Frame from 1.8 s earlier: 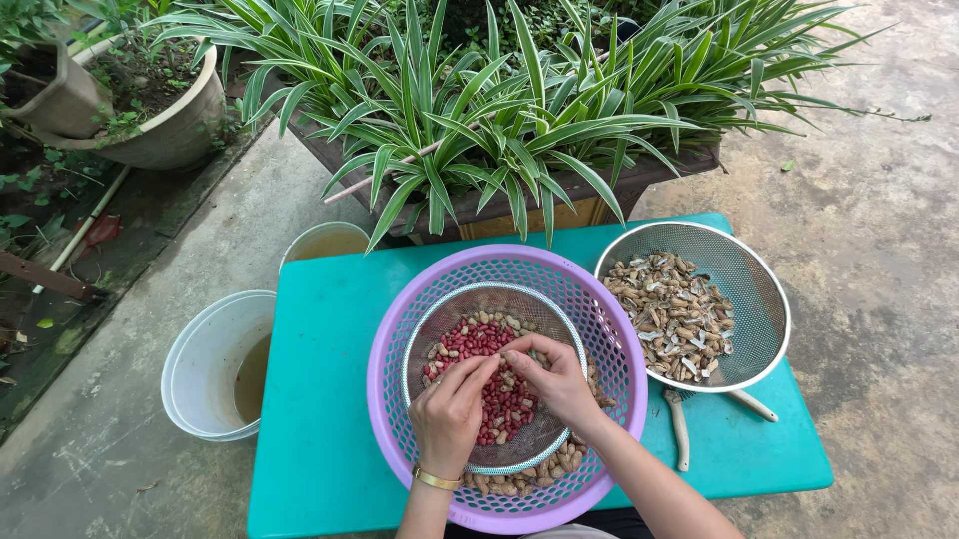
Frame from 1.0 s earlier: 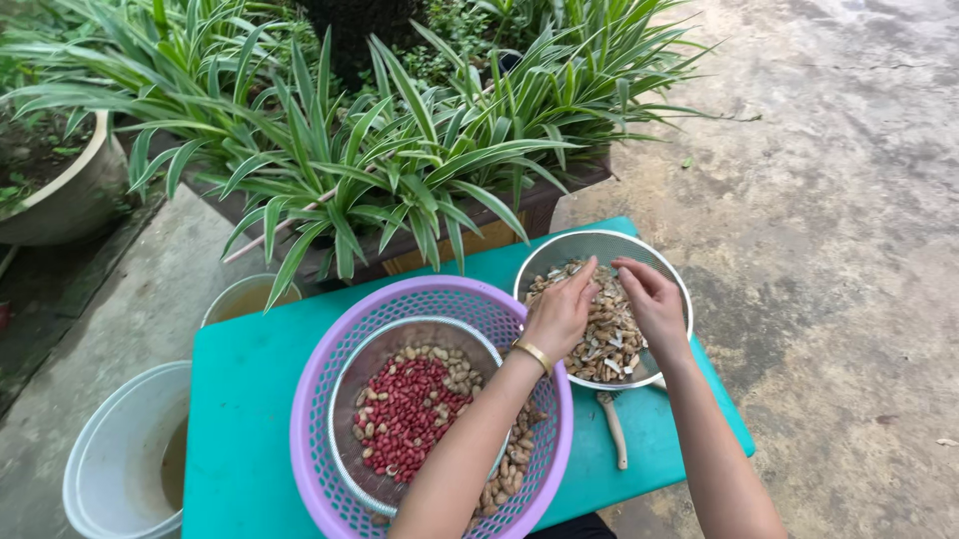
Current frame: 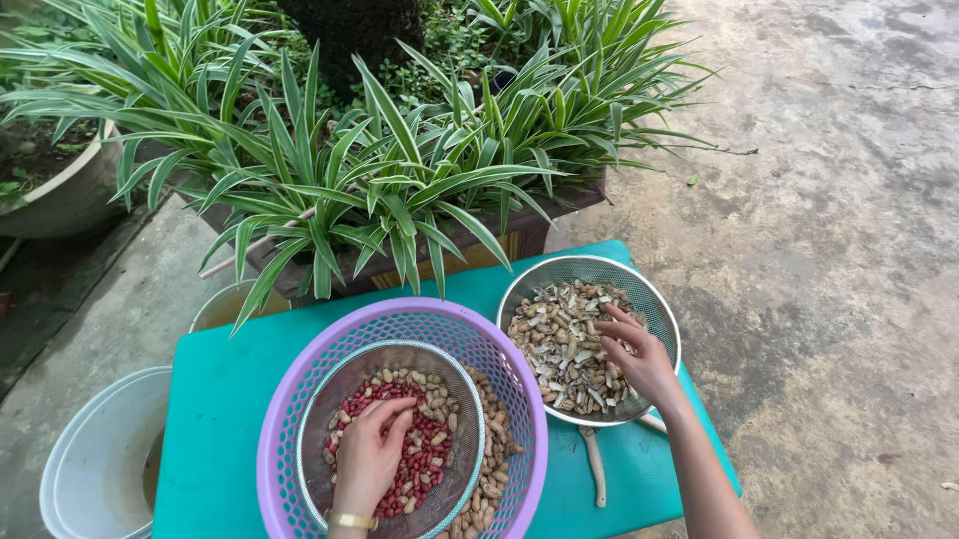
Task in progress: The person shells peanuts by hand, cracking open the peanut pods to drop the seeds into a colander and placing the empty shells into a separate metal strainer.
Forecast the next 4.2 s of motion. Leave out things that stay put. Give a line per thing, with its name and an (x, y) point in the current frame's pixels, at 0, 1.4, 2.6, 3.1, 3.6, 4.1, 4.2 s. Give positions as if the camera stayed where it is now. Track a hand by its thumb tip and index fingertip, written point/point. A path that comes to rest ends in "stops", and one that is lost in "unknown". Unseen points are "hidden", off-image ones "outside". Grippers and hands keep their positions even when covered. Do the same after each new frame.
peanut pod: hidden (410, 459) (404, 449) (383, 449) hidden hidden hidden
left hand: (410, 414)/(413, 401) (404, 472)/(403, 459) (393, 453)/(395, 441) (381, 457)/(379, 438) (438, 446)/(431, 436) (423, 453)/(429, 435) (425, 457)/(426, 437)
right hand: (605, 341)/(597, 328) (423, 468)/(417, 459) (415, 450)/(411, 447) (430, 416)/(421, 410) (482, 396)/(471, 403) (437, 445)/(431, 434) (436, 445)/(430, 438)

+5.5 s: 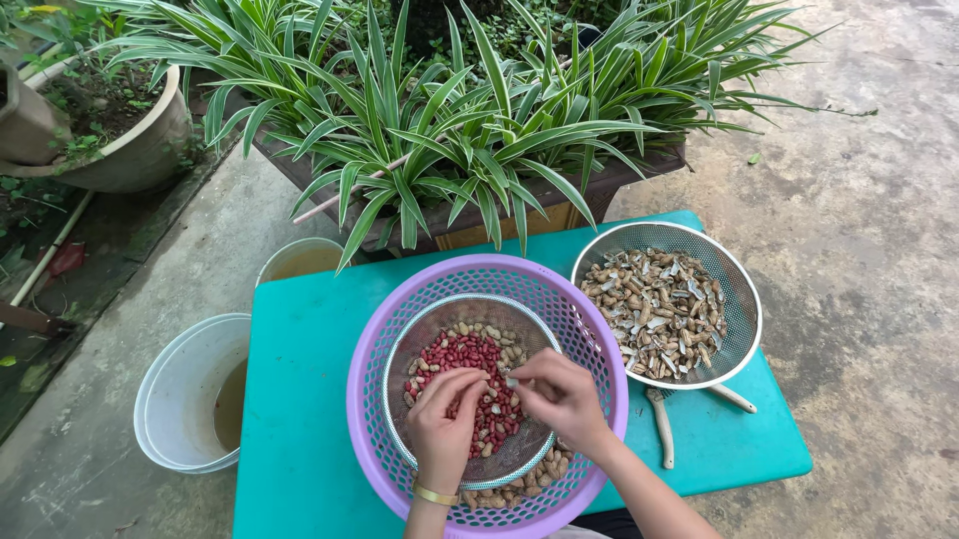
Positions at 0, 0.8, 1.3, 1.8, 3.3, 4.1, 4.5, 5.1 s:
peanut pod: hidden (500, 398) (493, 395) (526, 404) (476, 399) (481, 401) (477, 398) (490, 397)
handful of empty peanut shells: hidden (553, 395) (566, 408) (555, 430) hidden hidden hidden hidden
left hand: (476, 383)/(476, 372) (497, 408)/(494, 401) (492, 398)/(493, 381) (517, 416)/(520, 405) (473, 410)/(473, 396) (465, 409)/(469, 396) (471, 409)/(471, 398) (481, 407)/(480, 399)
right hand: (520, 392)/(517, 378) (556, 375)/(538, 375) (573, 385)/(557, 388) (555, 404)/(535, 400) (487, 406)/(480, 396) (498, 398)/(492, 390) stops

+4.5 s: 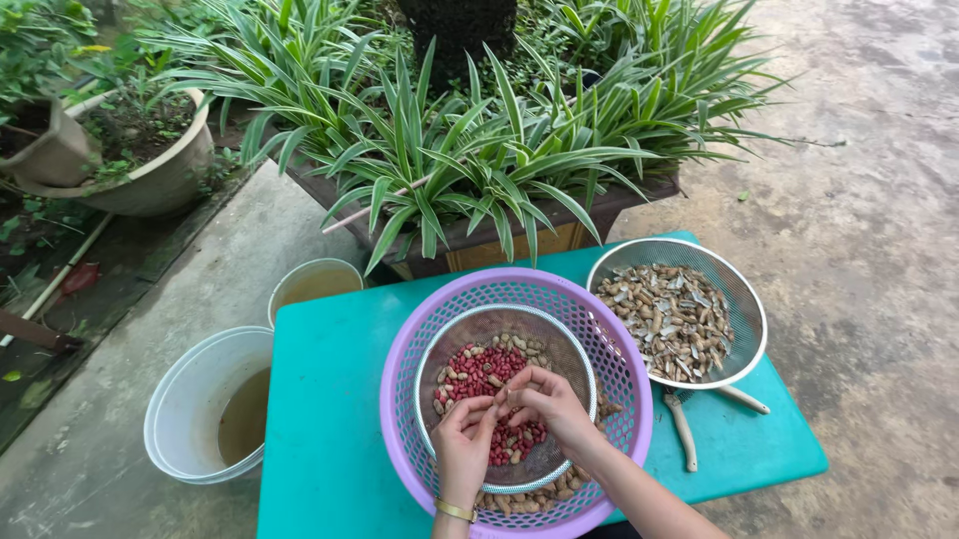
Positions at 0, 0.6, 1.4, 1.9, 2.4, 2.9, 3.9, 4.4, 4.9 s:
peanut pod: hidden hidden hidden hidden (477, 374) (511, 392) (528, 388) (516, 382) (506, 377)
left hand: (493, 410)/(493, 400) (503, 409)/(501, 402) (505, 413)/(502, 407) (499, 405)/(497, 392) (479, 379)/(473, 369) (508, 405)/(509, 390) (519, 405)/(517, 373) (494, 389)/(491, 378) (505, 388)/(496, 370)
right hand: (514, 394)/(512, 389) (519, 396)/(512, 391) (512, 402)/(509, 398) (516, 391)/(505, 397) (524, 391)/(512, 397) (520, 389)/(511, 381) (543, 374)/(519, 381) (536, 375)/(531, 379) (517, 380)/(510, 375)

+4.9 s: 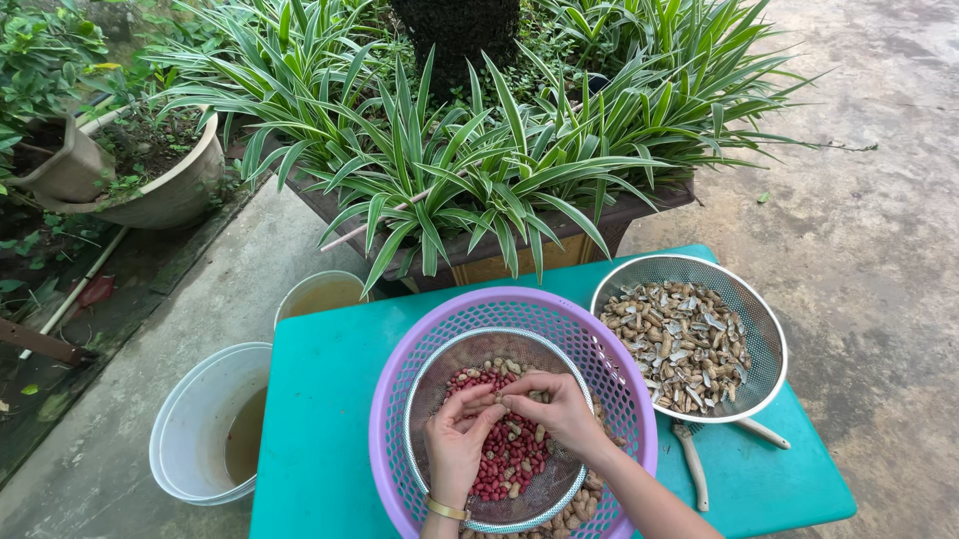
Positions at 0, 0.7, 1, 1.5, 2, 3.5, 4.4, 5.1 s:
peanut pod: (499, 398) (506, 410) (502, 409) (521, 394) hidden hidden hidden hidden
peanut pod: hidden hidden hidden hidden hidden (482, 379) (475, 369) (503, 388)
left hand: (499, 409)/(490, 390) (505, 419)/(498, 412) (493, 412)/(490, 406) (485, 398)/(484, 384) (522, 402)/(516, 393) (477, 383)/(473, 376) (474, 380)/(471, 358) (503, 398)/(503, 386)
right hand: (510, 402)/(503, 397) (513, 412)/(511, 410) (512, 415)/(508, 412) (522, 380)/(524, 382) (617, 324)/(614, 325) (524, 395)/(508, 382) (517, 398)/(508, 380) (512, 391)/(504, 384)

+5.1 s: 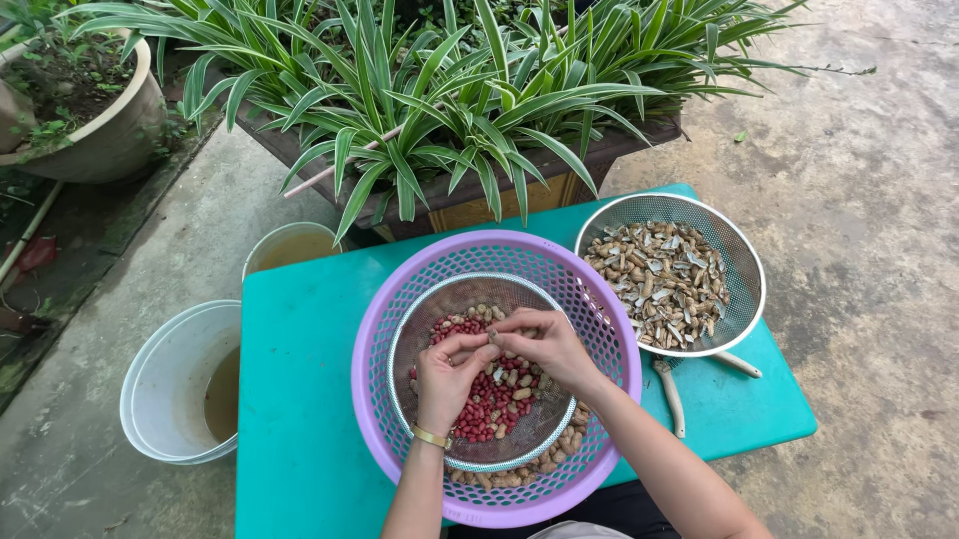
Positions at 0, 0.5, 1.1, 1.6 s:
peanut pod: (491, 338) (498, 343) (515, 335) hidden
left hand: (492, 348)/(491, 336) (496, 352)/(498, 341) (479, 340)/(478, 323) (507, 349)/(512, 341)
right hand: (502, 341)/(493, 335) (517, 346)/(505, 345) (528, 333)/(522, 328) (583, 314)/(577, 310)

